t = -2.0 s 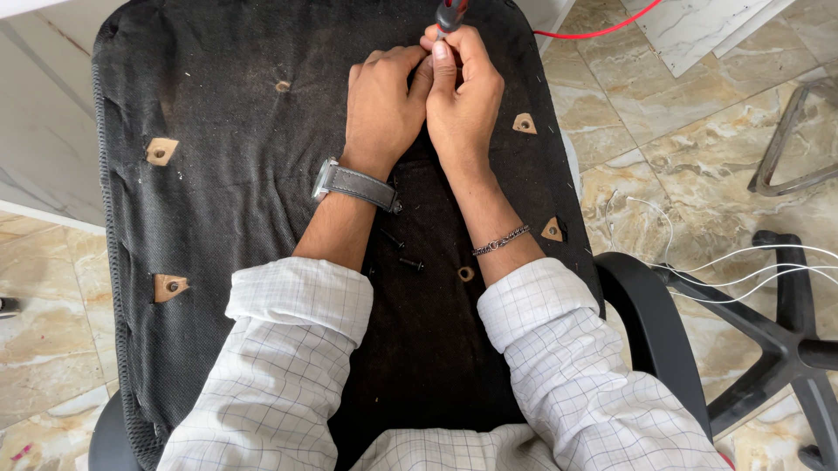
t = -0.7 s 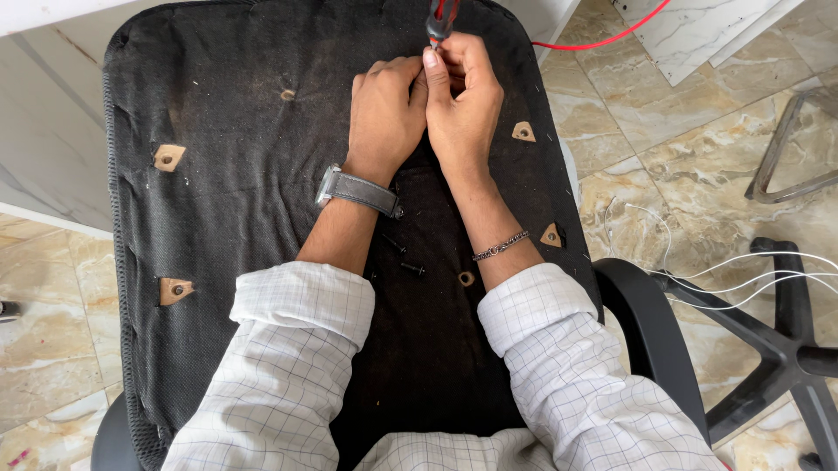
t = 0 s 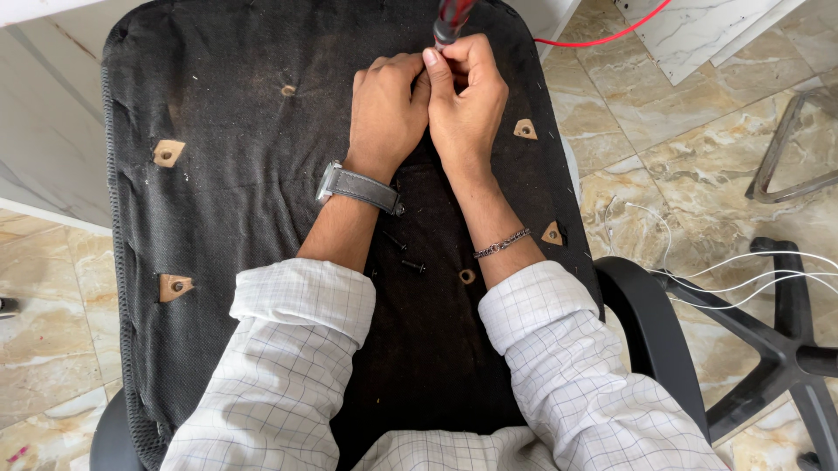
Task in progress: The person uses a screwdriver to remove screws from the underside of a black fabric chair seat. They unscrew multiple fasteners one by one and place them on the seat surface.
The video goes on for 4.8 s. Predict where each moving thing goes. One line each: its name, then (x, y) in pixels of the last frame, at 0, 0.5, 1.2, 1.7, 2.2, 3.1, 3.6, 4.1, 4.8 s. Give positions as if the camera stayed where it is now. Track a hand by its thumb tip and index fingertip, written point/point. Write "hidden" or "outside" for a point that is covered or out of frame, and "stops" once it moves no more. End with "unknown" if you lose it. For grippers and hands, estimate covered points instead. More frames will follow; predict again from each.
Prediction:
right hand: (428, 49)/(436, 53) (423, 51)/(436, 59) (427, 51)/(427, 52) (429, 46)/(422, 33) (433, 48)/(429, 47) (422, 49)/(437, 54) (424, 48)/(432, 51) (433, 46)/(424, 37) (430, 46)/(424, 44)

